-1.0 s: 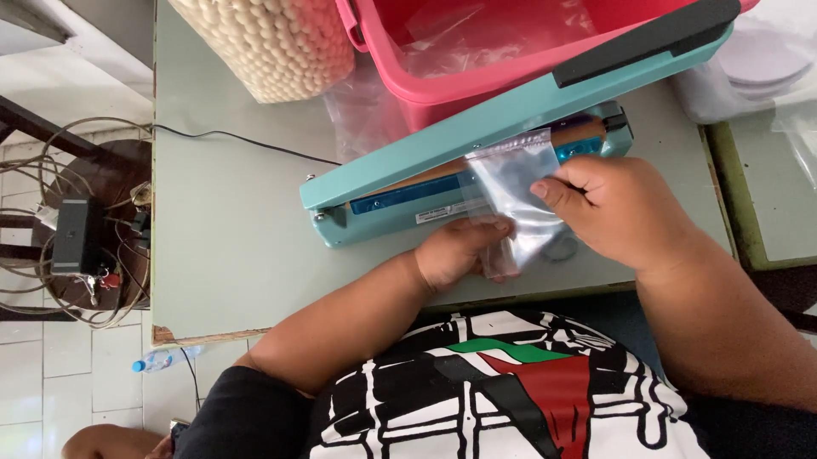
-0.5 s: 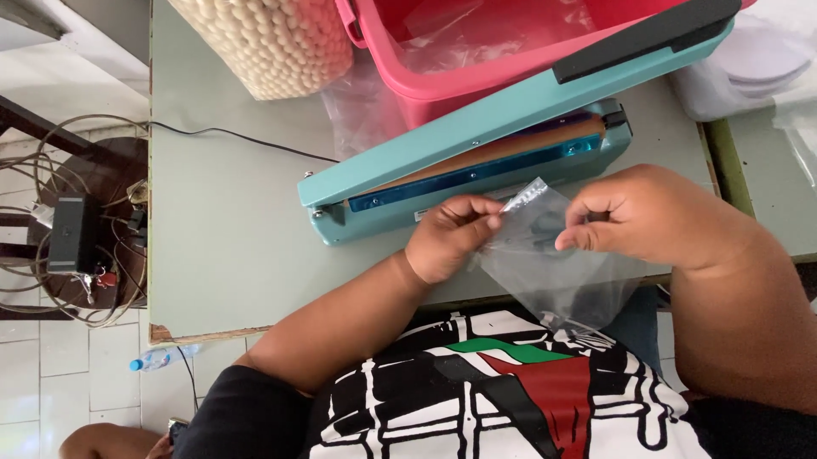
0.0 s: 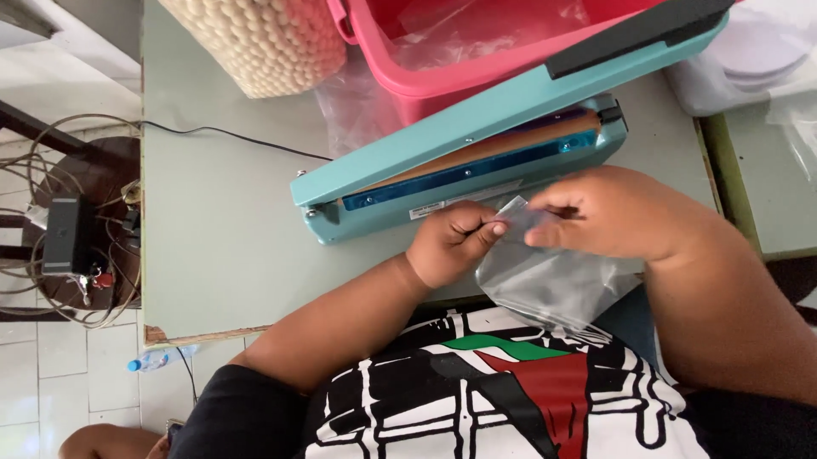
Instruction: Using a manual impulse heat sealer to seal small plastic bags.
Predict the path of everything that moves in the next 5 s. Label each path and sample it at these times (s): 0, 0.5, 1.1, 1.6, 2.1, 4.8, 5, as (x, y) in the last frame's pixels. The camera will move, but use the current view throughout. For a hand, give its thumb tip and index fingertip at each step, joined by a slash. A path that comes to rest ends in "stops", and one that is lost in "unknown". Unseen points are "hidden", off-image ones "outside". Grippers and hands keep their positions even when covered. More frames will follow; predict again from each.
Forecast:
small clear plastic bag: (549, 268) (549, 265) (570, 268) (554, 237) (551, 232) hidden hidden
left hand: (501, 229)/(502, 233) (501, 223)/(496, 238) (506, 250)/(513, 241) (492, 223)/(503, 221) (491, 229)/(505, 227) (488, 228)/(497, 230) (495, 234)/(502, 230)
right hand: (528, 239)/(525, 214) (525, 196)/(525, 198) (547, 216)/(540, 211) (589, 198)/(581, 203) (586, 181)/(579, 170) unknown

